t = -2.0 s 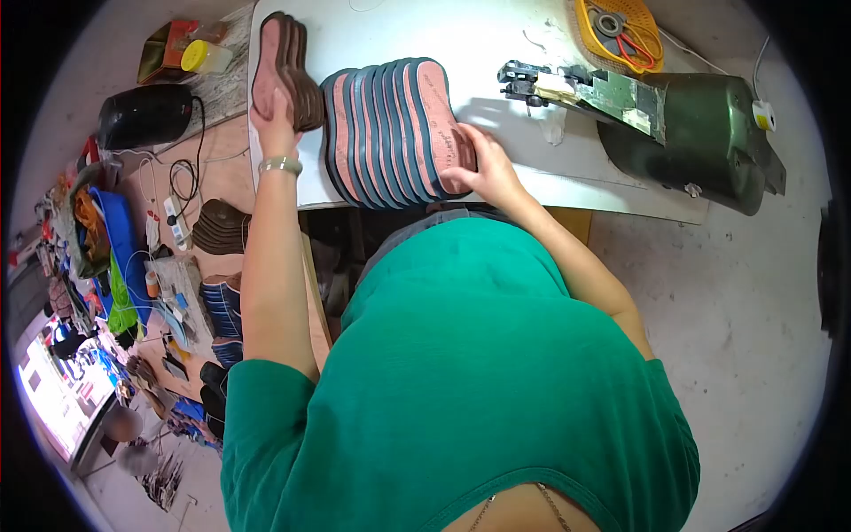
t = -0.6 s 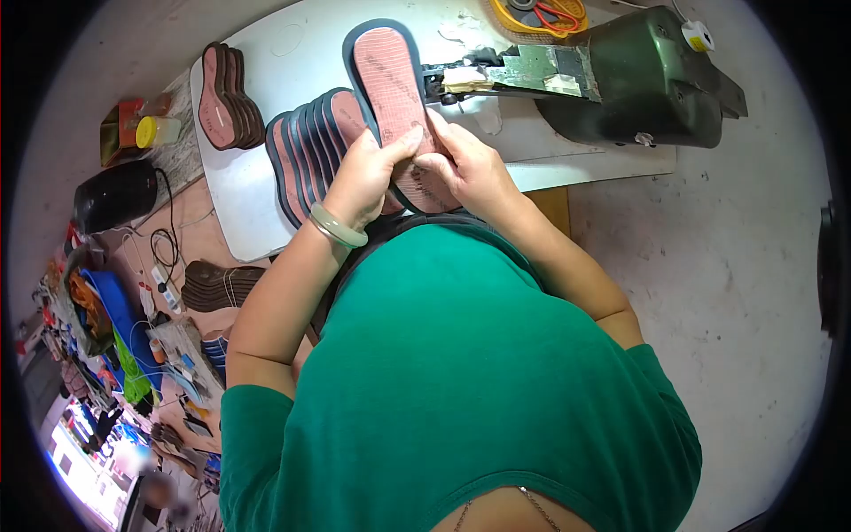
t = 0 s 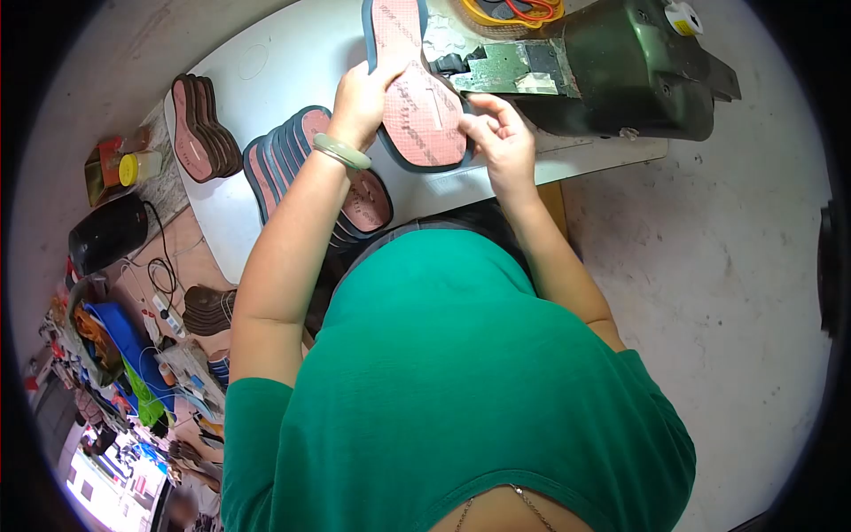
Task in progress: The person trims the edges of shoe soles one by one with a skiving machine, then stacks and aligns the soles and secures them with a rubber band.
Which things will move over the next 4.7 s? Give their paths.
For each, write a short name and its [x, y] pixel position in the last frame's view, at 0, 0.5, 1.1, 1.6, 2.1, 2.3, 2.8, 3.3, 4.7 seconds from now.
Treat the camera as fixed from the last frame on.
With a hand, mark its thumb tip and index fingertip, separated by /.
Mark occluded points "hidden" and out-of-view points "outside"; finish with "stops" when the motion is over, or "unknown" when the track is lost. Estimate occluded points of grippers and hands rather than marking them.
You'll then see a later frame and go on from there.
pink shoe sole with dark edge: [412, 82] [387, 76] [364, 108] [381, 138] [410, 146] [421, 143] [426, 106] [393, 69] [429, 182]
left hand: [399, 58]/[404, 59] [403, 55]/[404, 18] [390, 88]/[393, 73] [398, 93]/[394, 75] [406, 85]/[384, 69] [401, 78]/[368, 67] [382, 49]/[345, 63] [431, 73]/[434, 35] [423, 97]/[406, 75]
right hand: [461, 116]/[459, 97] [419, 113]/[407, 133] [431, 91]/[427, 110] [428, 112]/[435, 132] [435, 131]/[427, 144] [424, 211]/[407, 216] [458, 180]/[446, 196] [429, 115]/[416, 132] [440, 211]/[424, 184]

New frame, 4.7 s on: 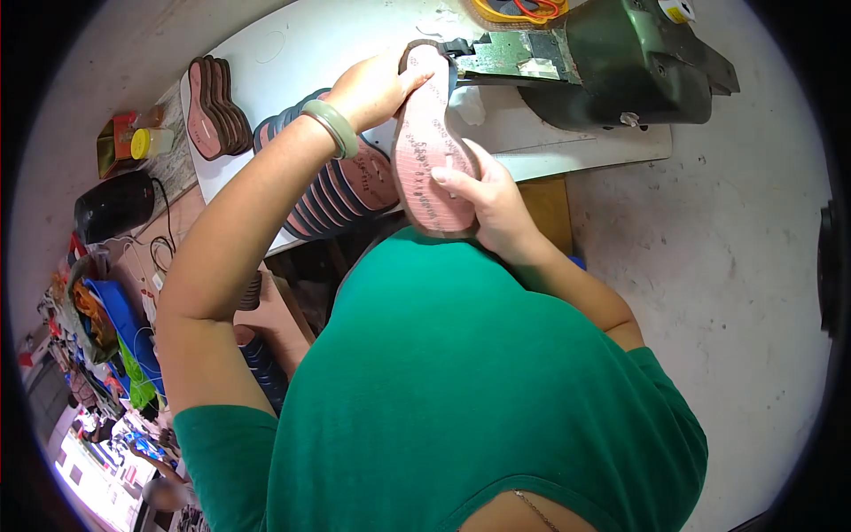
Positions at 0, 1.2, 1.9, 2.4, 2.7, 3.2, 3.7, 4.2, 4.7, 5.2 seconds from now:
pink shoe sole with dark edge: [431, 144] [332, 97] [280, 55] stops
pink shoe sole with dark edge: [359, 166] [359, 166] [312, 148] [348, 116] [393, 89] [415, 61] [383, 51] [376, 83] [388, 118] [431, 119]
left hand: [430, 74]/[414, 57] [337, 40]/[333, 38] [312, 140]/[331, 133] [368, 131]/[379, 124] [388, 80]/[385, 72] [399, 32]/[407, 41] [413, 46]/[420, 37] [405, 63]/[407, 53] [400, 63]/[396, 53] [413, 63]/[395, 59]
right hand: [441, 173]/[427, 150] [353, 136]/[354, 113] [343, 188]/[341, 125] [372, 156]/[373, 124] [416, 104]/[419, 63] [428, 116]/[413, 120] [421, 77]/[413, 94] [438, 69]/[436, 89] [436, 72]/[438, 94] [430, 169]/[411, 175]

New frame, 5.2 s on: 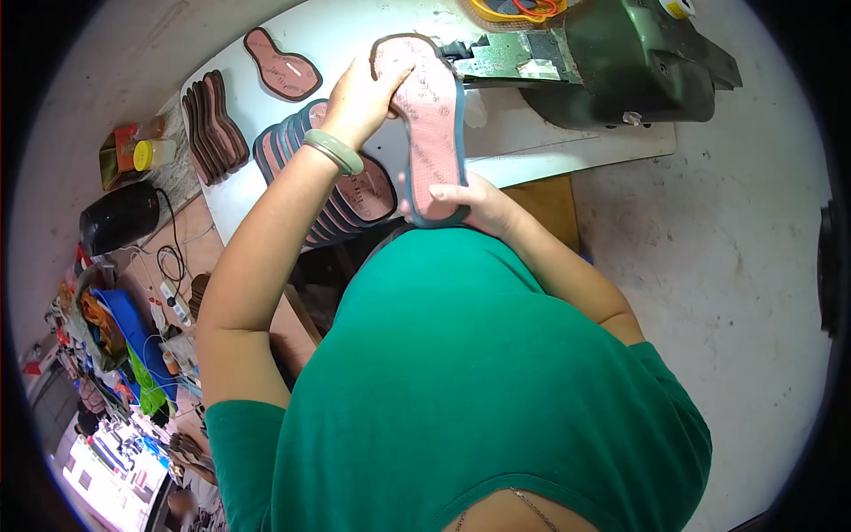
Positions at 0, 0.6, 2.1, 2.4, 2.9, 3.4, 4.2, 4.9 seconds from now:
pink shoe sole with dark edge: [431, 126] [433, 86] [381, 146] [436, 143] [440, 103] [412, 85] [274, 59] [274, 59]
pink shoe sole with dark edge: [359, 176] [359, 176] [359, 176] [359, 176] [359, 176] [359, 176] [359, 176] [306, 182]
left hand: [410, 69]/[392, 64] [381, 30]/[359, 46] [421, 71]/[414, 49] [429, 75]/[404, 62] [422, 35]/[390, 22] [387, 24]/[376, 33] [249, 126]/[264, 130] [347, 179]/[362, 172]
right hand: [431, 178]/[413, 182] [461, 140]/[445, 161] [411, 127]/[396, 133] [455, 169]/[439, 154] [478, 127]/[463, 110] [442, 101]/[427, 82] [284, 98]/[301, 73] [367, 193]/[356, 154]

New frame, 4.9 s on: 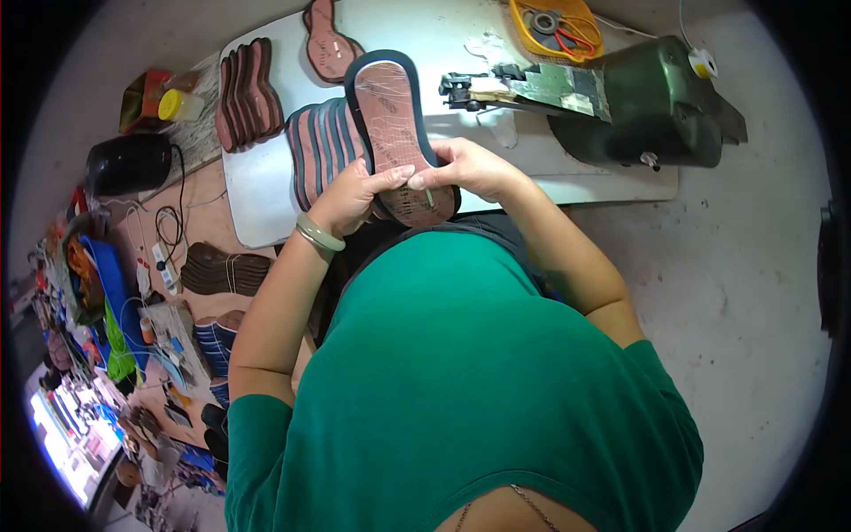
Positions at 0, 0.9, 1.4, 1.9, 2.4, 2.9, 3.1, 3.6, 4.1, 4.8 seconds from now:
pink shoe sole with dark edge: [399, 140] [478, 86] [464, 73] [433, 76] [439, 109] [454, 133] [473, 132] [491, 105] [476, 67] [446, 68]
left hand: [398, 163]/[410, 161] [476, 61]/[473, 69] [482, 56]/[479, 33] [473, 71]/[477, 67] [469, 81]/[470, 70] [466, 78]/[455, 61] [474, 75]/[452, 61] [463, 49]/[426, 55] [495, 64]/[491, 26] [474, 68]/[473, 61]
right hand: [414, 180]/[406, 144] [515, 115]/[513, 101] [486, 104]/[467, 113] [488, 85]/[477, 102] [494, 96]/[494, 116] [498, 97]/[488, 116] [480, 160]/[463, 164] [511, 172]/[484, 179] [494, 114]/[473, 127] [491, 91]/[474, 110]

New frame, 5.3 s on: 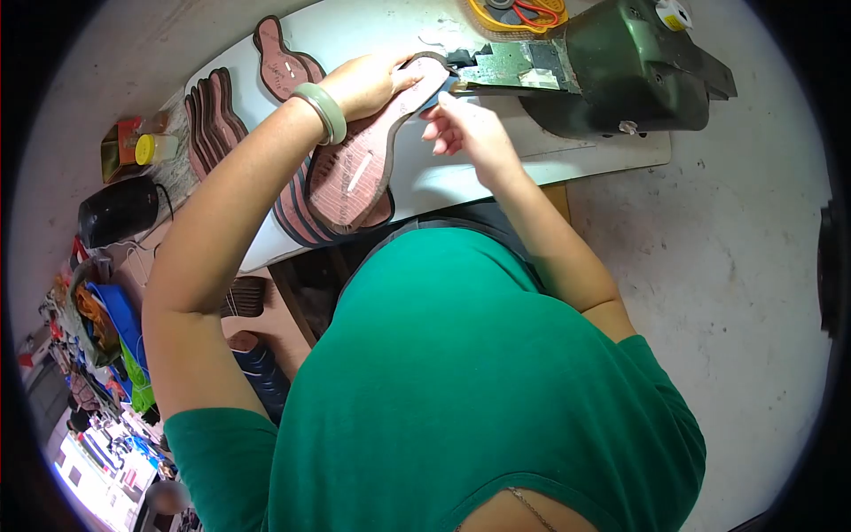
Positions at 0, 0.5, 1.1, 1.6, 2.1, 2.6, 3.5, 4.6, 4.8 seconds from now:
pink shoe sole with dark edge: [372, 146] [451, 142] [439, 94] [278, 57] [261, 69] stops
pink shoe sole with dark edge: [352, 173] [352, 173] [352, 173] [338, 161] [309, 161] [364, 131] [411, 71] [384, 111] [395, 126]
left hand: [421, 75]/[421, 56] [434, 70]/[405, 54] [414, 33]/[388, 19] [264, 11]/[243, 5] [319, 158]/[337, 153] [376, 139]/[387, 128] [392, 33]/[367, 19] [410, 80]/[412, 68] [409, 81]/[407, 65]
right hand: [441, 101]/[430, 121] [477, 169]/[464, 149] [475, 116]/[465, 102] [346, 205]/[345, 150] [347, 194]/[341, 131] [385, 165]/[382, 128] [431, 110]/[416, 122] [445, 86]/[446, 105] [439, 92]/[441, 110]

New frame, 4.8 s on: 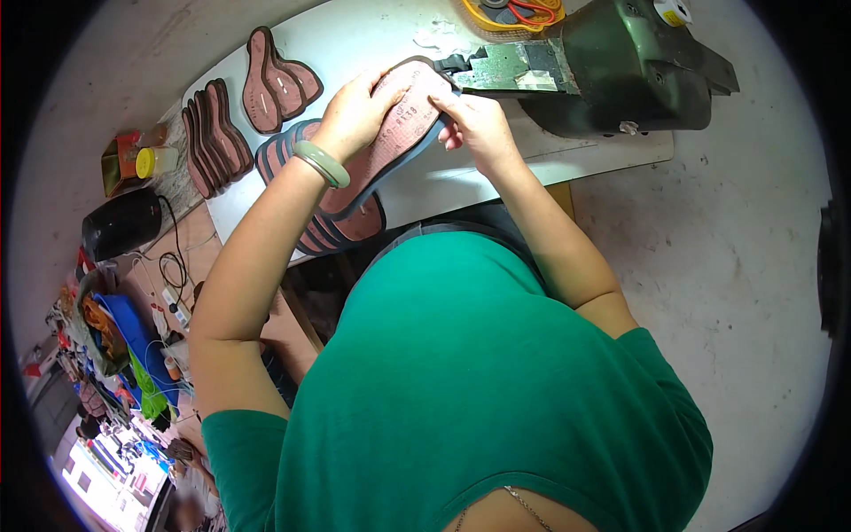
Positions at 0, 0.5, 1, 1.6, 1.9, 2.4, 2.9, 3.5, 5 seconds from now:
pink shoe sole with dark edge: [390, 137] [425, 146] [437, 130] [422, 85] [395, 66] [374, 75] [368, 154] [446, 139] [243, 219]
left hand: [402, 89]/[400, 72] [412, 91]/[396, 77] [404, 72]/[378, 64] [380, 35]/[331, 41] [426, 71]/[425, 41] [406, 64]/[405, 59] [415, 83]/[419, 65] [423, 70]/[398, 55] [243, 192]/[250, 179]
right hand: [433, 100]/[436, 118] [453, 97]/[442, 116] [452, 205]/[429, 210] [452, 135]/[433, 149] [429, 110]/[412, 125] [426, 92]/[413, 116] [441, 103]/[425, 121] [478, 163]/[465, 147] [289, 209]/[277, 210]

